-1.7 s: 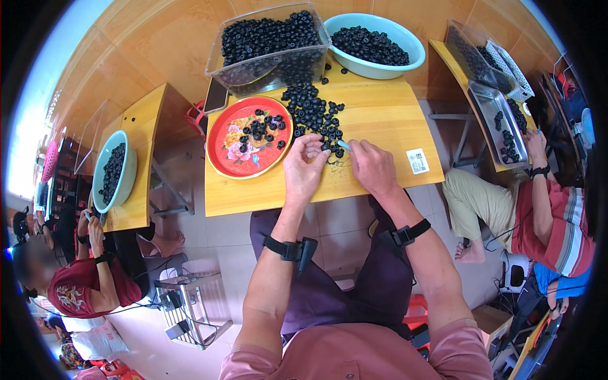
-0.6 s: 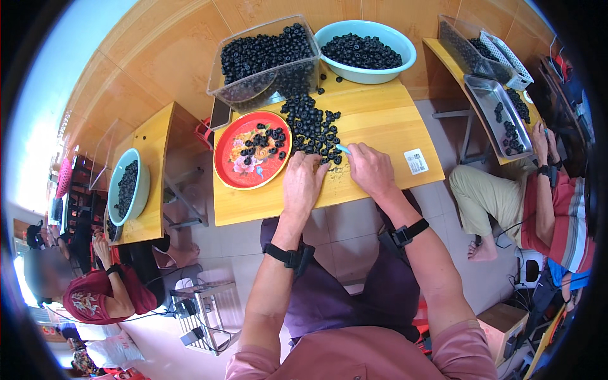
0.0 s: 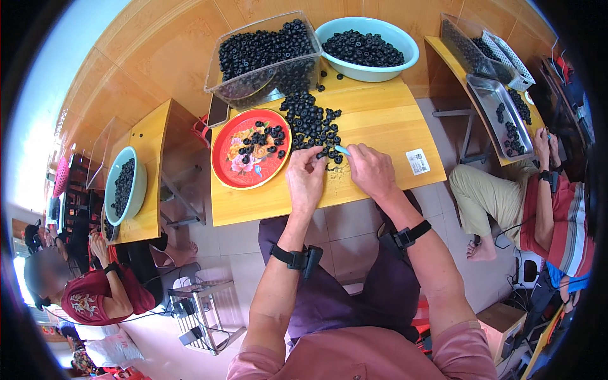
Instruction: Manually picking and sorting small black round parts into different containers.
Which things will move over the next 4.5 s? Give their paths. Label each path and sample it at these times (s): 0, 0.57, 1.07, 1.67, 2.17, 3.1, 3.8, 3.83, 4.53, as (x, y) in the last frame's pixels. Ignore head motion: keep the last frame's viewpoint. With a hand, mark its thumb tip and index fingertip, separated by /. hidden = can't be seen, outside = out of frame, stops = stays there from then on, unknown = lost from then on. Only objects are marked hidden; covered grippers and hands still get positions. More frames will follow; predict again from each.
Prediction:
small black round part: (320, 155) (325, 156) (323, 155) (276, 145) hidden hidden hidden hidden hidden
left hand: (324, 160)/(319, 149) (328, 161)/(322, 147) (327, 161)/(320, 148) (280, 151)/(276, 144) (307, 162)/(303, 155) (324, 161)/(317, 151) stops

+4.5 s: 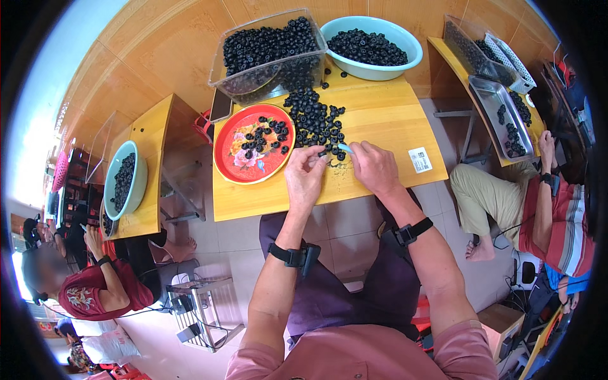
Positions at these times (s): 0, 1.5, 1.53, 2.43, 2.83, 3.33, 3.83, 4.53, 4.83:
small black round part: hidden (319, 154) (320, 153) (330, 153) (329, 153) (322, 151) (267, 132) hidden hidden
left hand: (325, 157)/(322, 149) (323, 161)/(316, 153) (324, 159)/(317, 151) (332, 158)/(325, 145) (332, 156)/(325, 148) (326, 156)/(320, 147) (271, 136)/(266, 131) (320, 160)/(318, 150) (323, 159)/(320, 149)

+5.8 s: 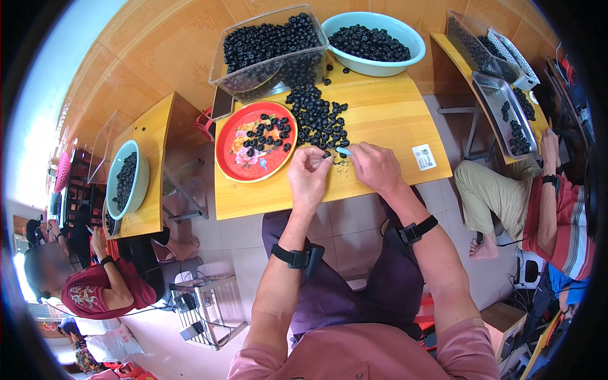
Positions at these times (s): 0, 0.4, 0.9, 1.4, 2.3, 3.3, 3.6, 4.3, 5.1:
small light-blue trimming knife: (344, 151) (347, 145) (348, 143) (349, 144) (345, 152) (346, 148) (346, 148) (354, 137) (351, 141)
left hand: (330, 158)/(322, 151) (326, 156)/(321, 147) (289, 141)/(288, 131) (328, 155)/(326, 146) (331, 154)/(323, 146) (329, 157)/(320, 152) (328, 154)/(323, 148) (333, 155)/(323, 150) (333, 154)/(328, 145)
right hand: (353, 155)/(355, 154) (355, 150)/(358, 149) (356, 148)/(360, 148) (355, 149)/(359, 148) (354, 154)/(357, 153) (354, 154)/(357, 152) (355, 152)/(356, 148) (361, 144)/(365, 144) (357, 147)/(361, 146)

